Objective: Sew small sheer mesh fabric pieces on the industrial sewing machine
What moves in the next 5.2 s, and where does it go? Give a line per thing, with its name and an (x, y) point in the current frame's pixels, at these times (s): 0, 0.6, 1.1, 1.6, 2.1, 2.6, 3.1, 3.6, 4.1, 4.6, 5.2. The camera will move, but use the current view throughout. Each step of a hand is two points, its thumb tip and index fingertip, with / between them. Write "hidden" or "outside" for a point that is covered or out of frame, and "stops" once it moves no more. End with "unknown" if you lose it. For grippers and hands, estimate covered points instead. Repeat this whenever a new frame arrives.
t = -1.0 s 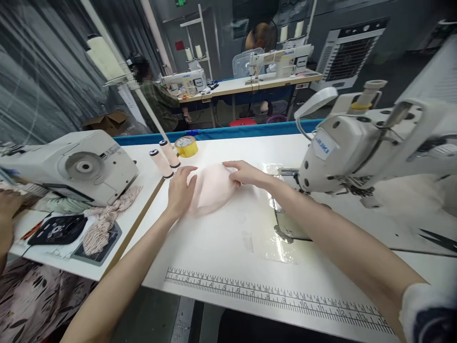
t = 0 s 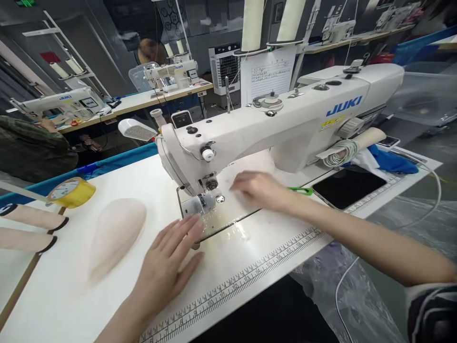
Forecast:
sheer translucent mesh piece: (230, 198) (208, 226) (196, 235) (203, 251) (213, 237) (209, 231) (209, 232) (208, 232) (208, 232) (210, 237) (208, 231)
left hand: (198, 253)/(204, 223) (202, 227)/(205, 237) (178, 222)/(186, 231) (212, 254)/(207, 224) (215, 233)/(204, 233) (201, 226)/(207, 224) (201, 227)/(207, 224) (201, 226)/(207, 225) (201, 226)/(206, 224) (205, 230)/(209, 227) (202, 233)/(200, 226)
right hand: (246, 189)/(231, 194) (224, 214)/(221, 206) (217, 233)/(211, 229) (207, 243)/(205, 247) (213, 229)/(212, 226) (209, 221)/(207, 220) (210, 223)/(205, 221) (210, 222)/(206, 220) (210, 222)/(205, 224) (218, 231)/(212, 243) (209, 218)/(210, 223)

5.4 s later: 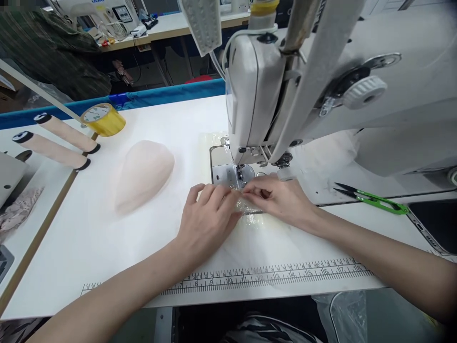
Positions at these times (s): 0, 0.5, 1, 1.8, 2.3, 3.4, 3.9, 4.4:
sheer translucent mesh piece: (243, 208) (249, 207) (250, 206) (252, 205) (253, 205) (250, 200) stops
left hand: (236, 205)/(239, 194) (252, 227)/(251, 208) (252, 225)/(251, 206) (254, 228)/(253, 207) (254, 228)/(253, 207) (248, 213)/(250, 191) stops
right hand: (247, 191)/(245, 197) (259, 191)/(241, 185) (250, 194)/(232, 177) (266, 192)/(246, 186) (261, 196)/(244, 185) (263, 192)/(252, 182) (264, 186)/(262, 187) (272, 182)/(262, 175)

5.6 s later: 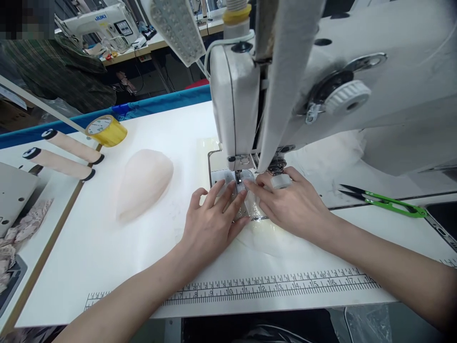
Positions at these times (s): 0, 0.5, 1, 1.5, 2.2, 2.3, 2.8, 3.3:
left hand: (246, 213)/(246, 191) (244, 210)/(247, 189) (244, 214)/(246, 193) (233, 210)/(234, 212) (245, 204)/(233, 220) (243, 211)/(235, 223) (238, 224)/(249, 211) (238, 223)/(249, 212)
right hand: (261, 192)/(256, 189) (262, 191)/(259, 192) (265, 195)/(259, 196) (270, 206)/(271, 213) (260, 197)/(252, 197) (257, 205)/(253, 207) (264, 206)/(258, 217) (266, 205)/(258, 217)

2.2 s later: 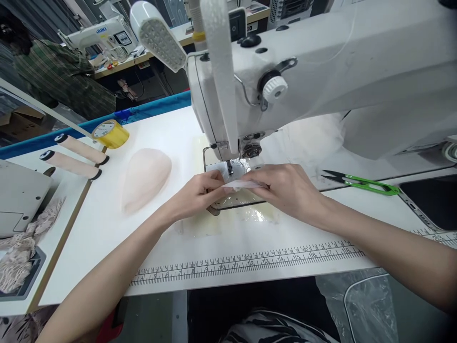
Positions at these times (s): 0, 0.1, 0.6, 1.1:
left hand: (233, 188)/(225, 204) (233, 195)/(227, 207) (229, 208)/(239, 197) (229, 207)/(239, 197)
right hand: (248, 183)/(242, 184) (246, 190)/(243, 193) (251, 190)/(247, 201) (253, 189)/(247, 201)

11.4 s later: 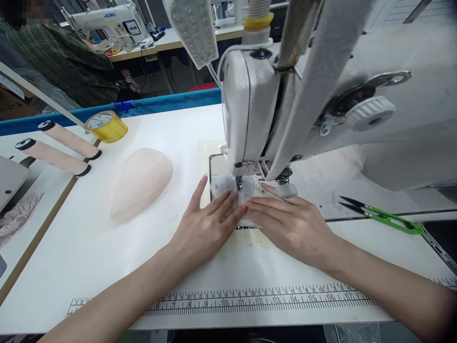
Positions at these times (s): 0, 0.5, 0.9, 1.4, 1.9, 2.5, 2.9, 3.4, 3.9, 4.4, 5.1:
sheer translucent mesh piece: (242, 198) (240, 192) (240, 192) (240, 192) (239, 191) (238, 191) (237, 190) (239, 195) stops
left hand: (237, 218)/(249, 204) (236, 203)/(245, 191) (235, 212)/(243, 200) (234, 210)/(243, 198) (235, 206)/(241, 191) (237, 206)/(240, 187) (239, 209)/(237, 184) (234, 206)/(239, 203) (246, 222)/(247, 200) (248, 223)/(246, 199) (249, 230)/(244, 199)
right hand: (261, 211)/(248, 213) (257, 199)/(247, 199) (254, 206)/(246, 202) (252, 206)/(246, 198) (251, 204)/(242, 193) (249, 203)/(243, 188) (249, 202)/(244, 191) (263, 207)/(246, 212) (255, 200)/(252, 198) (254, 200)/(251, 197) (255, 202)/(246, 195)

